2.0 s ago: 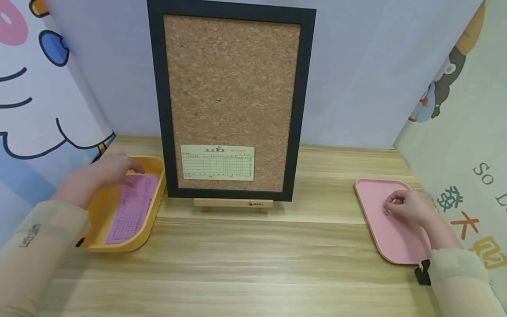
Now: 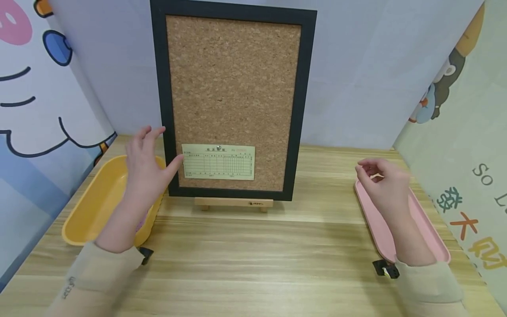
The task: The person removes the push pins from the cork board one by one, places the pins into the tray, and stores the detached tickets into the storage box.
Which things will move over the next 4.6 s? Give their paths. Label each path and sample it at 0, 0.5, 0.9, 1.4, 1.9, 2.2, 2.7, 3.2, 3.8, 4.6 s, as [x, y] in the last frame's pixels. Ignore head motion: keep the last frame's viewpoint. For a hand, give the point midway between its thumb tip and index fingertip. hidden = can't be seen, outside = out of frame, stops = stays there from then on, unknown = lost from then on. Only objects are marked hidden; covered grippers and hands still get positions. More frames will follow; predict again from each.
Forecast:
left hand: [175, 143] [185, 146] [190, 147] [190, 149] [192, 150] [193, 152] [192, 154] [187, 153] stops
right hand: [349, 166] [318, 164] [281, 166] [248, 160] [229, 153] [226, 151] [221, 149] stops

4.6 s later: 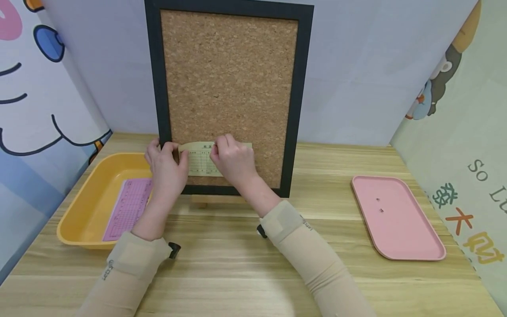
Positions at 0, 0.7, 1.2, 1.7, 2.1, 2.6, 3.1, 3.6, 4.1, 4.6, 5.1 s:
pale yellow paper ticket: [208, 159] [207, 160] [207, 160] [208, 160] [208, 160] [208, 160] [208, 160] [207, 159] [206, 153] [200, 147] [199, 143]
small metal push pin: [215, 144] [216, 145] [215, 145] [216, 145] [216, 145] [216, 145] [216, 145] [214, 146] [219, 147] [233, 143] [253, 141]
left hand: [184, 150] [185, 151] [184, 151] [184, 150] [184, 151] [184, 151] [184, 151] [183, 150] [176, 149] [168, 141] [167, 137]
right hand: [218, 147] [219, 147] [218, 147] [217, 146] [216, 146] [217, 145] [217, 145] [216, 148] [221, 148] [235, 144] [255, 142]

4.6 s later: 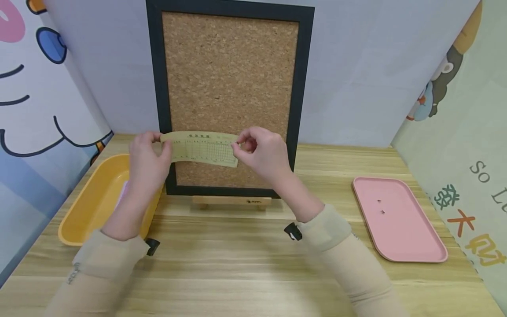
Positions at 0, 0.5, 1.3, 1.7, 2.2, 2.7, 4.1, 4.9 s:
pale yellow paper ticket: [200, 148] [200, 144] [186, 141] [177, 135] [153, 136] [133, 145] [118, 180] [124, 202]
small metal push pin: [234, 144] [253, 142] [302, 141] [328, 142] [355, 146] [375, 151] [389, 178] [385, 195]
left hand: [169, 142] [168, 138] [153, 127] [142, 118] [124, 107] [114, 113] [128, 149] [140, 173]
right hand: [236, 145] [255, 143] [301, 142] [324, 144] [350, 148] [368, 153] [380, 179] [374, 193]

